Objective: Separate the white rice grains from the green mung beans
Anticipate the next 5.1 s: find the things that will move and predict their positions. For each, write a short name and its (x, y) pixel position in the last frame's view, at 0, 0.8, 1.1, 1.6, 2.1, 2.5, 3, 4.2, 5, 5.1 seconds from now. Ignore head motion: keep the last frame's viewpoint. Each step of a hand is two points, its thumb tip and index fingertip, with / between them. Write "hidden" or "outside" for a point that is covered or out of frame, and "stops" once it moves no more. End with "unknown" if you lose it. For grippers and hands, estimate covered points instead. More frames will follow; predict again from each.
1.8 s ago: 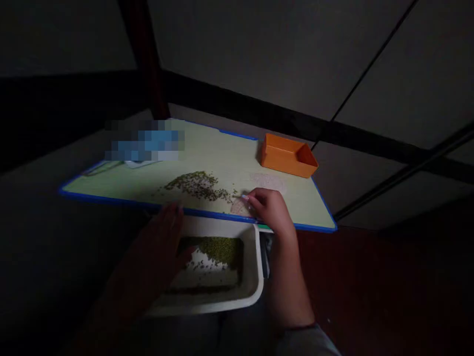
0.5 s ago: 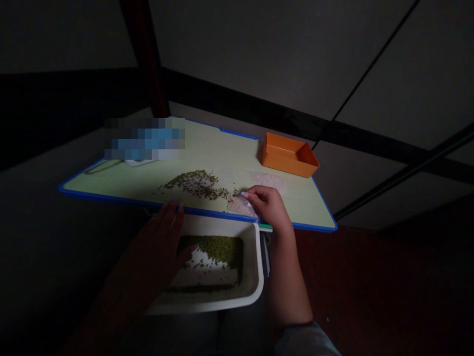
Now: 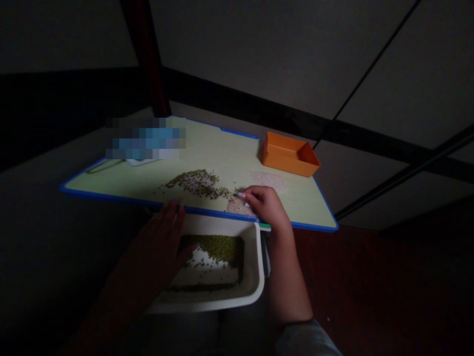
small translucent pink scraper: (236, 203) (234, 201) (232, 201) (248, 197) (239, 200) (234, 197) (258, 193) (269, 188) (263, 189) (258, 191)
right hand: (240, 196)/(242, 204) (239, 192)/(239, 199) (237, 193)/(237, 199) (256, 189)/(255, 196) (243, 192)/(244, 199) (240, 190)/(244, 195) (268, 187)/(267, 193) (277, 181)/(278, 185) (270, 184)/(271, 189) (266, 186)/(266, 190)

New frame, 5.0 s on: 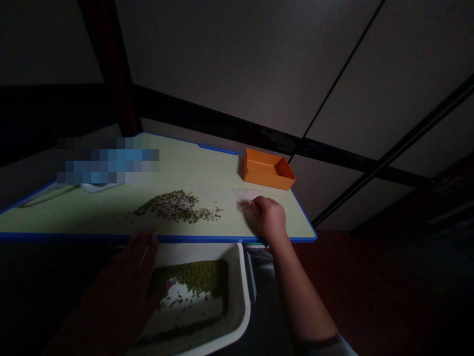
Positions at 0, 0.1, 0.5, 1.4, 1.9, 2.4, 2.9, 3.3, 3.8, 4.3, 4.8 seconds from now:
small translucent pink scraper: (245, 207) (241, 209) (238, 212) (232, 217) (228, 226) (225, 225) (235, 207) (226, 233) (213, 224) (235, 211) (237, 204)
right hand: (252, 202)/(253, 205) (248, 204)/(249, 207) (247, 207)/(248, 211) (236, 215)/(239, 220) (232, 227)/(234, 227) (228, 226)/(233, 230) (238, 206)/(243, 213) (230, 237)/(232, 238) (211, 229)/(218, 229) (238, 212)/(241, 214) (242, 197)/(242, 202)

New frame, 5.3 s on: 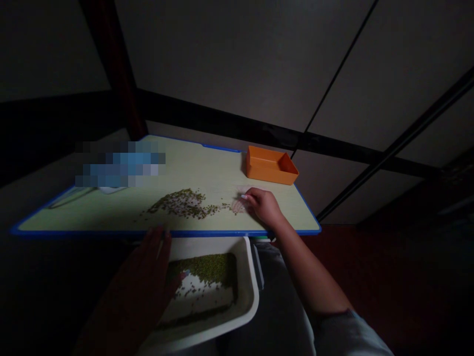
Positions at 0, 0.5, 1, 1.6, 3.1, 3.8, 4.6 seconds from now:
small translucent pink scraper: (238, 205) (236, 211) (236, 215) (236, 219) (232, 205) (236, 207) (232, 209)
right hand: (244, 196)/(245, 202) (244, 204)/(244, 209) (242, 207)/(243, 211) (241, 209)/(244, 215) (240, 197)/(242, 203) (244, 201)/(245, 207) (239, 201)/(241, 207)

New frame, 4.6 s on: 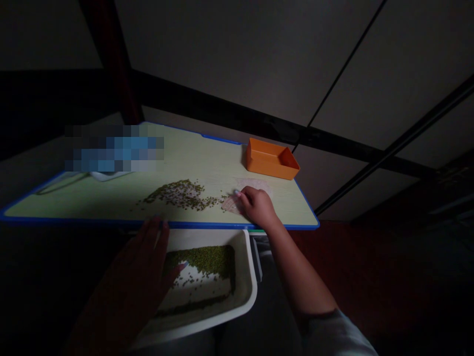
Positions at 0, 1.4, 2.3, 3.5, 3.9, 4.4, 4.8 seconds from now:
small translucent pink scraper: (231, 202) (233, 203) (240, 195) (239, 194) (237, 193) (247, 190) (239, 190)
right hand: (239, 194)/(240, 200) (241, 195)/(241, 201) (250, 187)/(248, 195) (249, 187)/(248, 194) (246, 187)/(247, 193) (253, 186)/(257, 190) (244, 186)/(248, 189)

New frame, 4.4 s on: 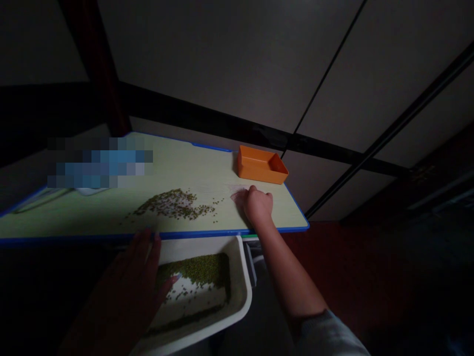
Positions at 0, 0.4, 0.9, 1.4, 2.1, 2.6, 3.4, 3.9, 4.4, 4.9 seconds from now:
small translucent pink scraper: (239, 197) (231, 197) (233, 197) (238, 193) (233, 196) (225, 192) (215, 197) (221, 202) (228, 208) (233, 205)
left hand: (172, 278)/(161, 240) (172, 277)/(159, 241) (173, 273)/(159, 238) (173, 274)/(158, 238) (173, 273)/(158, 237) (174, 274)/(160, 239) (174, 275)/(160, 238) (174, 275)/(160, 238) (176, 275)/(159, 236) (177, 266)/(161, 232)
right hand: (245, 193)/(249, 196) (236, 192)/(240, 196) (240, 191)/(243, 195) (245, 189)/(248, 193) (241, 190)/(244, 195) (229, 186)/(236, 187) (217, 192)/(222, 190) (225, 199)/(229, 197) (231, 202)/(236, 202) (239, 195)/(242, 205)

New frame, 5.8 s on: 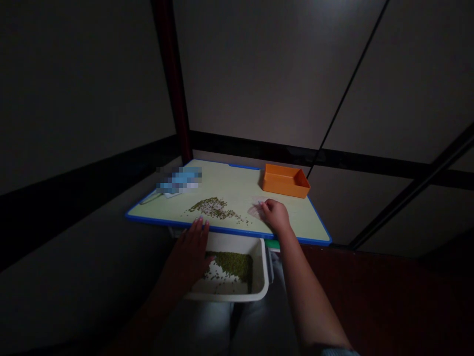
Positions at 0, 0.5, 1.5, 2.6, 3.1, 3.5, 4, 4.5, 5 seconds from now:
small translucent pink scraper: (255, 210) (255, 212) (253, 218) (252, 222) (252, 219) (249, 222) (255, 213) (253, 215) (253, 219)
right hand: (262, 203)/(263, 211) (259, 207)/(260, 209) (256, 212)/(259, 214) (253, 216)/(258, 218) (254, 212)/(259, 215) (250, 215)/(255, 218) (259, 206)/(263, 210) (256, 208)/(260, 212) (255, 212)/(260, 215)

